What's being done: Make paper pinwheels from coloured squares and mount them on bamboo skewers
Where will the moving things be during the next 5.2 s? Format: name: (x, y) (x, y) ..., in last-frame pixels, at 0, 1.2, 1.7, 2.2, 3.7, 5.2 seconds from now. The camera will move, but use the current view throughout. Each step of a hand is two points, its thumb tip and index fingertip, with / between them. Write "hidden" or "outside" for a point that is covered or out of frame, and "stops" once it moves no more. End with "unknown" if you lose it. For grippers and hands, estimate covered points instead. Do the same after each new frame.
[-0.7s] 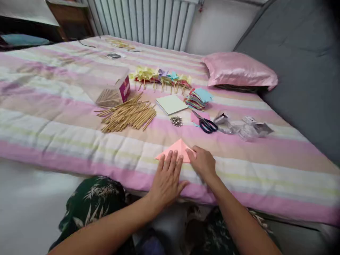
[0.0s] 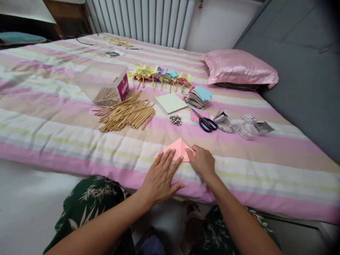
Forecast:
right hand: (189, 149)/(191, 154) (208, 152)/(206, 153) (202, 158)/(205, 163) (201, 158)/(208, 163) unknown

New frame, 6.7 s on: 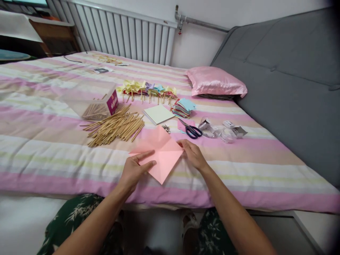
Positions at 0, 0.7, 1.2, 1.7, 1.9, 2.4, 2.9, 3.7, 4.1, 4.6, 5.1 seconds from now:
pink paper square: (160, 152) (149, 137) (159, 108) (152, 121) (152, 121) (155, 125) stops
scissors with dark blue handles: (190, 129) (188, 132) (198, 153) (179, 171) (175, 172) (175, 172) (174, 172) (172, 172) stops
left hand: (157, 161)/(154, 152) (150, 149)/(144, 137) (160, 128)/(150, 108) (154, 139)/(145, 121) (155, 140)/(146, 122) (157, 143)/(148, 124) (157, 143)/(149, 124) stops
right hand: (183, 142)/(177, 145) (187, 135)/(192, 135) (197, 155)/(189, 159) (181, 180)/(168, 177) (178, 183)/(167, 179) (176, 184)/(166, 180) (174, 183)/(165, 179) (174, 185)/(164, 179) (173, 185)/(164, 180) (172, 184)/(165, 181) (170, 182)/(170, 186)

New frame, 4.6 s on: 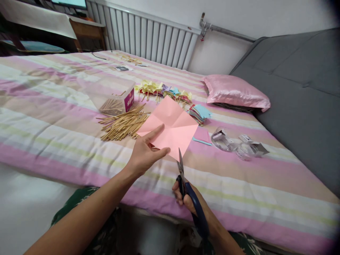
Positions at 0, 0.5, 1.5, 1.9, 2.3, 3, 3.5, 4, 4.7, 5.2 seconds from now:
pink paper square: (171, 127) (170, 126) (170, 126) (171, 126) (174, 131) (175, 133) (166, 125) (204, 155) (195, 160) (174, 135)
scissors with dark blue handles: (185, 183) (185, 184) (186, 185) (186, 184) (187, 184) (187, 184) (200, 179) (236, 169) (234, 163) (232, 164)
left hand: (171, 149)/(165, 126) (170, 149)/(164, 125) (170, 149)/(163, 125) (170, 150)/(164, 125) (172, 152)/(166, 129) (175, 156)/(168, 131) (170, 145)/(159, 124) (199, 191)/(193, 158) (190, 183)/(191, 161) (173, 161)/(168, 137)
right hand: (185, 196)/(174, 190) (182, 195)/(179, 197) (179, 190)/(182, 204) (178, 189)/(185, 205) (180, 190)/(183, 203) (179, 187)/(183, 204) (198, 190)/(186, 189) (212, 168)/(216, 158) (212, 171)/(215, 160) (219, 168)/(215, 171)

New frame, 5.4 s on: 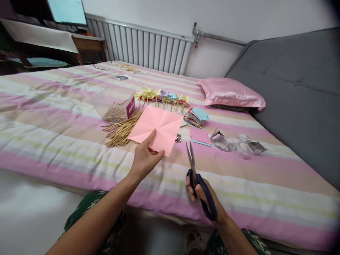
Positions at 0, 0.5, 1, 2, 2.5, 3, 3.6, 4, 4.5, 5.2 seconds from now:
pink paper square: (158, 129) (161, 129) (166, 133) (166, 133) (166, 132) (165, 130) (166, 130) (170, 133) (172, 136) (163, 131)
scissors with dark blue handles: (195, 177) (181, 182) (183, 183) (183, 183) (183, 183) (183, 183) (184, 182) (185, 183) (186, 182) (197, 179)
left hand: (163, 152)/(154, 130) (167, 154)/(157, 131) (171, 157)/(161, 134) (173, 158)/(162, 134) (172, 158)/(162, 133) (171, 157)/(161, 131) (171, 157)/(162, 131) (175, 162)/(166, 134) (177, 164)/(169, 137) (172, 156)/(161, 133)
right hand: (195, 185)/(188, 186) (179, 196)/(174, 194) (181, 197)/(174, 191) (180, 196)/(174, 192) (179, 195)/(179, 197) (176, 191)/(183, 202) (174, 192)/(183, 203) (177, 191)/(184, 203) (179, 189)/(186, 202) (192, 187)/(189, 190)

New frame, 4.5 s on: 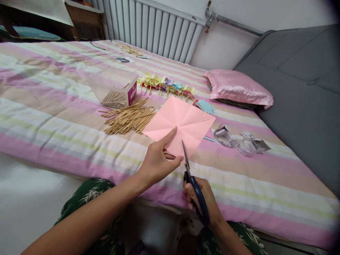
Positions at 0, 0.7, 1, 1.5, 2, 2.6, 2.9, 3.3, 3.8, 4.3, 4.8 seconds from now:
pink paper square: (179, 127) (169, 121) (191, 137) (203, 153) (191, 142) (167, 116) (170, 120) stops
scissors with dark blue handles: (190, 176) (203, 175) (224, 168) (241, 158) (244, 156) (195, 176) (191, 179) stops
left hand: (183, 157)/(175, 127) (178, 149)/(166, 122) (202, 184)/(188, 140) (197, 161)/(191, 140) (191, 163)/(186, 141) (175, 142)/(162, 118) (179, 146)/(166, 121) stops
right hand: (183, 183)/(188, 196) (198, 183)/(193, 184) (204, 169)/(209, 169) (225, 165)/(228, 161) (228, 160)/(227, 164) (197, 188)/(185, 185) (190, 194)/(180, 186) (191, 192)/(180, 185) (191, 191)/(182, 188) (191, 192)/(188, 195) (186, 187)/(191, 196)

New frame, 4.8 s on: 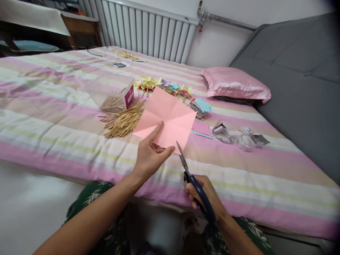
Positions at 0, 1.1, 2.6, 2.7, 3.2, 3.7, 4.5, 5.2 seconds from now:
pink paper square: (166, 120) (171, 125) (197, 144) (199, 144) (195, 159) (170, 125) stops
scissors with dark blue handles: (190, 176) (191, 175) (229, 162) (229, 158) (232, 155) (218, 158) (184, 177) (183, 176)
left hand: (175, 148)/(162, 122) (180, 152)/(167, 124) (196, 177)/(188, 143) (191, 166)/(186, 142) (190, 174)/(193, 158) (172, 149)/(165, 127) (173, 150)/(162, 124) (174, 151)/(163, 124)
right hand: (183, 185)/(190, 193) (188, 184)/(191, 194) (205, 164)/(210, 163) (208, 166)/(212, 164) (215, 171)/(218, 161) (212, 165)/(207, 170) (182, 195)/(176, 185) (180, 190)/(179, 188)

